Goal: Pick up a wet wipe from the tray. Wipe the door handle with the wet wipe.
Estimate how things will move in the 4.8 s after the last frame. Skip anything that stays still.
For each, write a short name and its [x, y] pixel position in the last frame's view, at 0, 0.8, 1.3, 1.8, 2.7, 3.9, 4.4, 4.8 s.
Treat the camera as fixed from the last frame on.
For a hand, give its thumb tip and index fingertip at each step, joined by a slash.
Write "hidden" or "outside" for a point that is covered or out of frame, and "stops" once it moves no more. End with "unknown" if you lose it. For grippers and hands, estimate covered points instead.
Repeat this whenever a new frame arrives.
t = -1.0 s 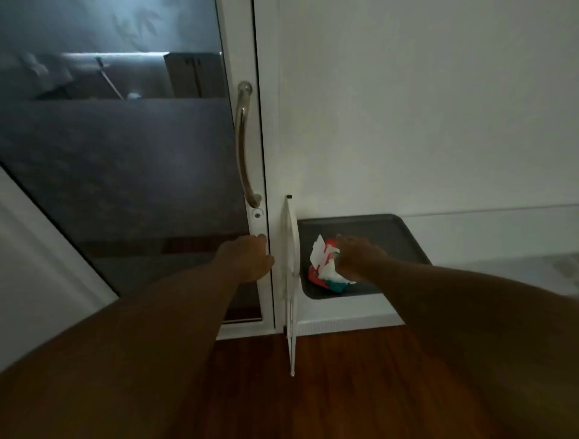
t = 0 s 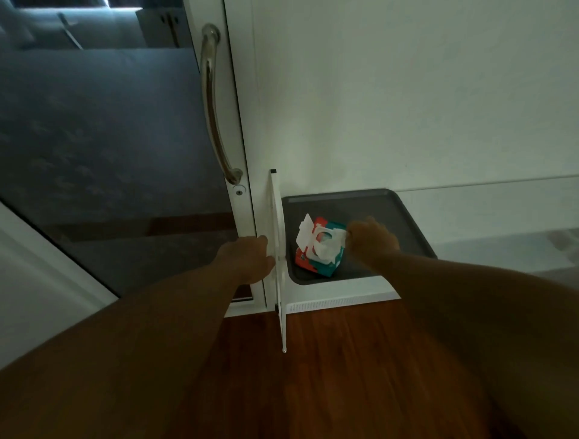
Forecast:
white wet wipe: [338, 237] [344, 210] [232, 186] outside hidden hidden hidden hidden
left hand: [274, 258]/[264, 243] [250, 241]/[239, 233] [129, 230]/[117, 216] unknown
right hand: [345, 240]/[350, 237] [353, 199]/[355, 193] [244, 156]/[249, 133] outside unknown

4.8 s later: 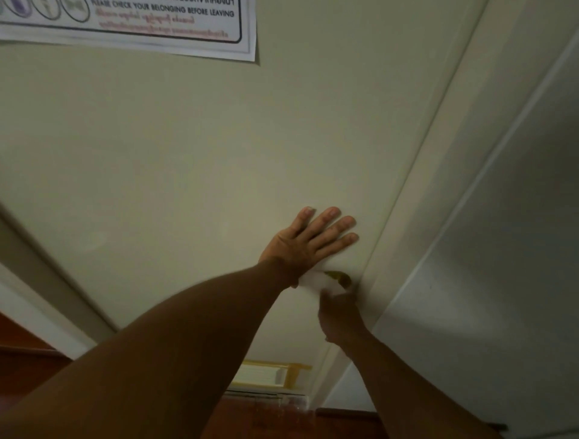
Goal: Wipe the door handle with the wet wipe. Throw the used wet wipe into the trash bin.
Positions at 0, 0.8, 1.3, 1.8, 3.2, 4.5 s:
white wet wipe: [321, 282] [351, 277] [317, 282] [327, 280] [355, 304] hidden
left hand: [291, 286]/[344, 221] [292, 285]/[343, 221] [290, 288]/[344, 222] [289, 289]/[342, 222] [333, 303]/[324, 245] outside
right hand: [324, 295]/[326, 302] [337, 282]/[322, 283] [322, 285]/[339, 283] [334, 280]/[338, 279] [375, 296]/[364, 288] outside

